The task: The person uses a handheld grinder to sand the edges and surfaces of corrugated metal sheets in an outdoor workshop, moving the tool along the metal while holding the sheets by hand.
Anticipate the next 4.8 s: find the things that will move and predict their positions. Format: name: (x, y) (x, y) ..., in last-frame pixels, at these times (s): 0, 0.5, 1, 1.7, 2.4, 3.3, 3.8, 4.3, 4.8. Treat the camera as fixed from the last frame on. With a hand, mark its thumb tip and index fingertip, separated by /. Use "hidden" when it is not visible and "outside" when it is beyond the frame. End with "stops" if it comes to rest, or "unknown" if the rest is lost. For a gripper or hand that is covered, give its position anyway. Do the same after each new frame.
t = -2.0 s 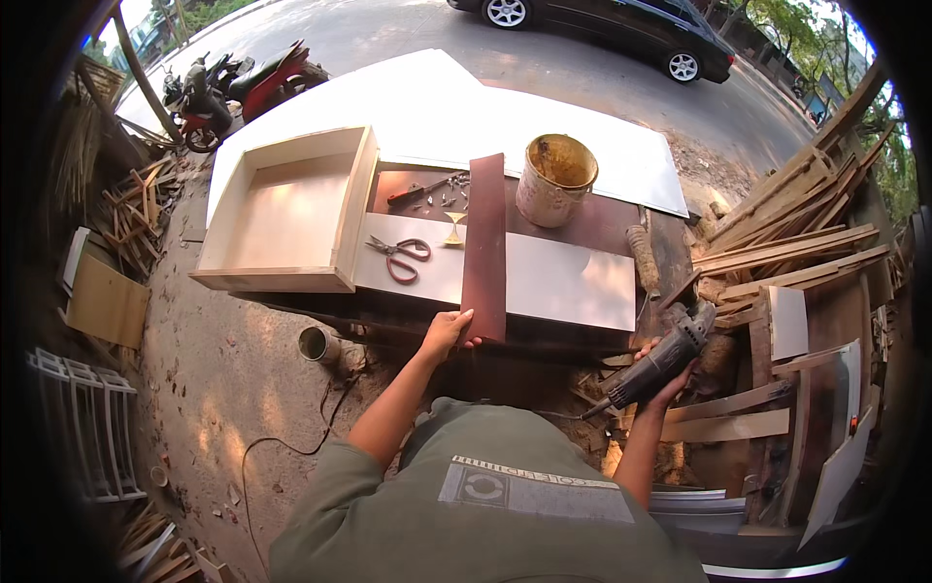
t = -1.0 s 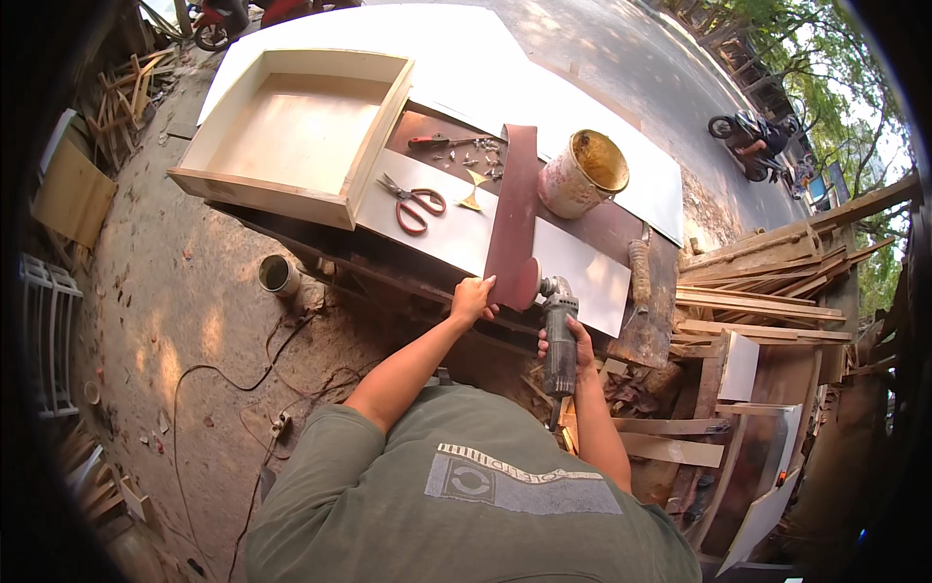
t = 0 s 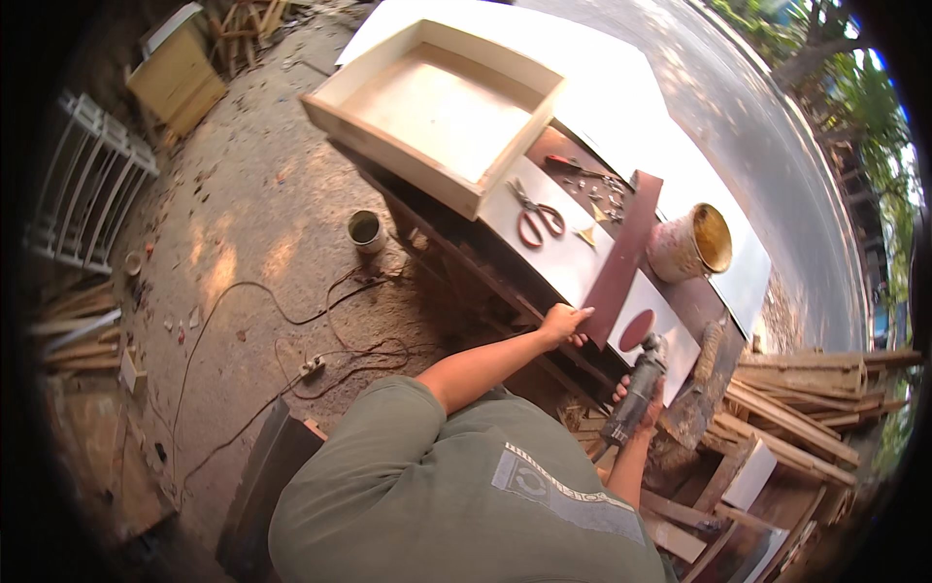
angle grinder with sanding disc: (638, 386) (696, 352) (587, 431) (477, 528) outside (418, 540) (405, 511) (401, 504) (401, 504)
long corrugated metal sheet: (269, 481) (269, 481) (269, 481) (269, 481) (269, 481) (297, 477) (302, 477) (312, 472) (312, 473)
dark red sandpaper strip: (623, 259) (630, 282) (630, 282) (630, 282) (630, 282) hidden hidden hidden hidden
left hand: (591, 308)/(588, 325) (460, 362)/(459, 372) (467, 522)/(481, 524) (385, 566)/(392, 568) (332, 576)/(328, 574) (375, 461)/(378, 448) (378, 466)/(377, 459) stops
right hand: (669, 379)/(636, 369) (713, 341)/(691, 326) (610, 415)/(566, 411) (484, 530)/(461, 509) outside (427, 538)/(414, 532) (411, 506)/(398, 503) (409, 499)/(396, 496) (408, 499)/(395, 496)

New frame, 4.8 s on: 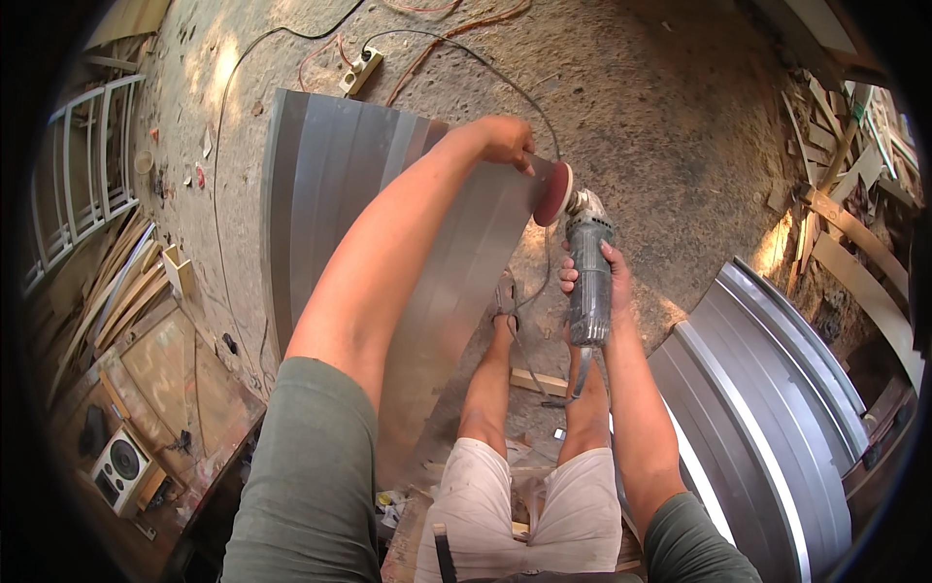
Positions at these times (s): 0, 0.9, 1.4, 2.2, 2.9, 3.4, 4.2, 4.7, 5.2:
angle grinder with sanding disc: (588, 262) (619, 249) (593, 261) (576, 281) (554, 305) (536, 328) (565, 357) (628, 347) (656, 351)
long corrugated metal sheet: (390, 270) (389, 268) (387, 268) (381, 269) (376, 278) (372, 286) (380, 287) (381, 291) (375, 331)
left hand: (529, 174)/(514, 161) (529, 174)/(515, 161) (528, 176)/(512, 163) (527, 174)/(511, 160) (525, 174)/(503, 158) (522, 172)/(506, 160) (519, 192)/(512, 176) (459, 410)/(473, 417) (435, 383)/(466, 373)
right hand: (607, 242)/(568, 243) (624, 226)/(604, 235) (609, 240)/(572, 243) (594, 262)/(556, 263) (567, 290)/(535, 291) (545, 315)/(519, 318) (578, 341)/(551, 341) (640, 327)/(615, 327) (655, 339)/(646, 336)

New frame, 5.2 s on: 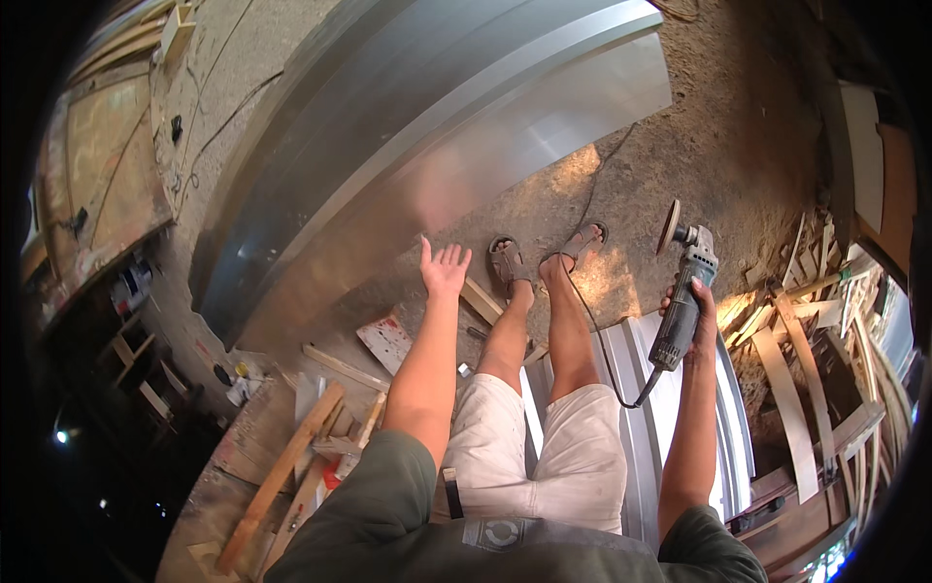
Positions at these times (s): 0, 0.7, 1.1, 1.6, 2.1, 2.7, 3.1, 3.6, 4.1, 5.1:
angle grinder with sanding disc: (687, 294) (581, 291) (538, 276) (586, 250) (515, 283) (500, 288) (585, 250) (701, 221) (709, 270) (597, 290)
long corrugated metal sheet: (400, 146) (398, 175) (414, 168) (400, 175) (385, 182) (389, 182) (407, 171) (425, 157) (423, 127) (439, 108)
left hand: (421, 237)/(442, 249) (424, 252)/(434, 243) (419, 257)/(428, 251) (420, 257)/(427, 251) (412, 256)/(427, 251) (412, 258)/(423, 254) (411, 256)/(420, 254) (410, 256)/(420, 255) (422, 224)/(422, 236) (677, 89)/(688, 72)
right hand: (697, 281)/(679, 280) (580, 343)/(605, 298) (545, 325)/(570, 274) (581, 302)/(611, 259) (527, 331)/(545, 280) (517, 334)/(530, 283) (584, 301)/(612, 251) (680, 236)/(708, 225) (714, 263)/(703, 261) (617, 284)/(595, 269)

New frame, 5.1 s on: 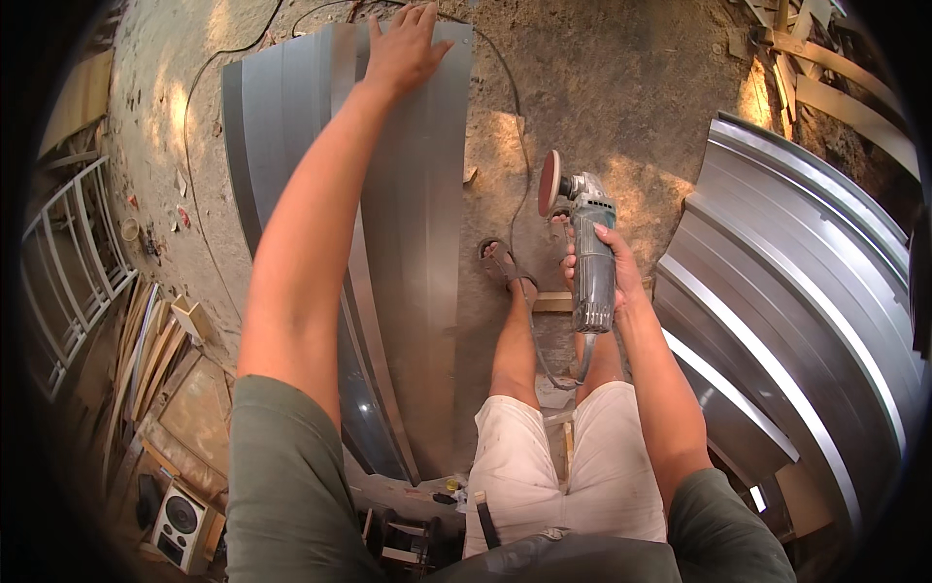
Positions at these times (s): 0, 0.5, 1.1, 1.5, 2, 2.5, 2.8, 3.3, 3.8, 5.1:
angle grinder with sanding disc: (590, 245) (559, 212) (545, 208) (542, 228) (535, 260) (531, 286) (529, 300) (525, 315) (524, 326) (562, 381)
long corrugated metal sheet: (364, 233) (370, 232) (381, 232) (381, 226) (381, 215) (386, 207) (390, 205) (392, 205) (397, 212) (397, 312)
left hand: (447, 30)/(434, 9) (469, 4)/(439, 19) (479, 4)/(452, 24) (482, 5)/(456, 22) (480, 5)/(457, 21) (488, 7)/(468, 19) (495, 7)/(475, 20) (501, 9)/(480, 20) (502, 9)/(482, 19) (457, 346)/(456, 334)
right hand: (599, 224)/(573, 228) (565, 183)/(538, 196) (550, 182)/(526, 193) (546, 205)/(524, 218) (537, 241)/(519, 253) (532, 272)/(516, 284) (529, 284)/(514, 296) (525, 299)/(511, 313) (525, 311)/(510, 324) (568, 373)/(551, 372)

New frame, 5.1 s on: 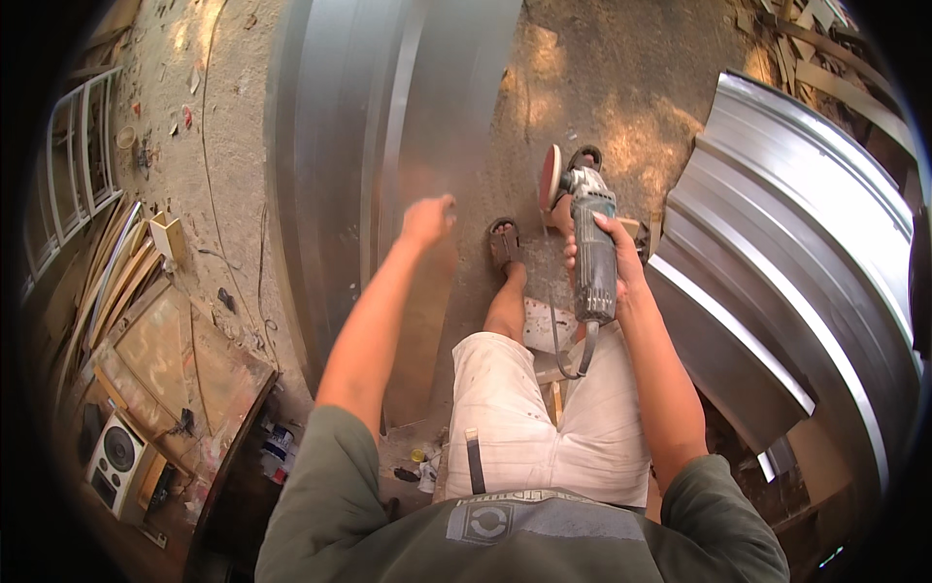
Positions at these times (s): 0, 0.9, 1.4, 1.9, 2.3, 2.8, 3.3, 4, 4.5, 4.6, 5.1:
angle grinder with sanding disc: (590, 233) (534, 264) (526, 261) (525, 261) (520, 274) (517, 280) (523, 259) (593, 264) (617, 272) stops
long corrugated metal sheet: (386, 168) (407, 188) (400, 200) (393, 202) (397, 196) (399, 190) (399, 189) (409, 175) (411, 168) (412, 168) (402, 202)
left hand: (451, 219)/(451, 206) (471, 192)/(464, 193) (475, 192)/(470, 194) (476, 192)/(469, 193) (476, 191)/(469, 193) (476, 191)/(467, 192) (476, 192)/(470, 193) (480, 212)/(488, 199) (465, 216)/(465, 205) (466, 217)/(465, 205) (519, 212)/(512, 202)
right hand: (600, 216)/(575, 224) (540, 242)/(519, 252) (531, 239)/(511, 248) (529, 242)/(508, 251) (524, 255)/(506, 265) (521, 262)/(503, 272) (528, 240)/(507, 250) (607, 250)/(580, 250) (632, 259)/(606, 255) stops

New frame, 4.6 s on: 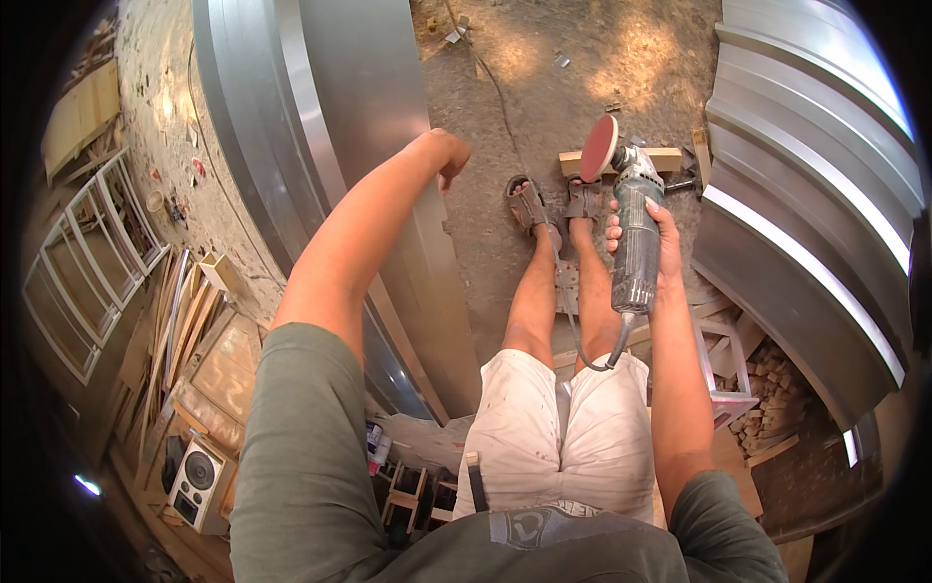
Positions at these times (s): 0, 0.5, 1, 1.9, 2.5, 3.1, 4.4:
angle grinder with sanding disc: (635, 226) (635, 221) (650, 227) (647, 287) (559, 320) (479, 393) (466, 358)
long corrugated metal sheet: (339, 163) (337, 204) (337, 204) (375, 290) (359, 355) (366, 367) (363, 364)
left hand: (443, 192)/(441, 178) (496, 169)/(485, 160) (490, 326)/(489, 336) (460, 337)/(493, 332) (454, 393)/(458, 385) (441, 404)/(449, 393) (439, 409)/(443, 400)
right hand: (652, 202)/(617, 203) (650, 200)/(610, 202) (662, 203)/(626, 205) (649, 266)/(627, 253) (555, 356)/(570, 299) (512, 413)/(481, 389) (500, 384)/(474, 348)

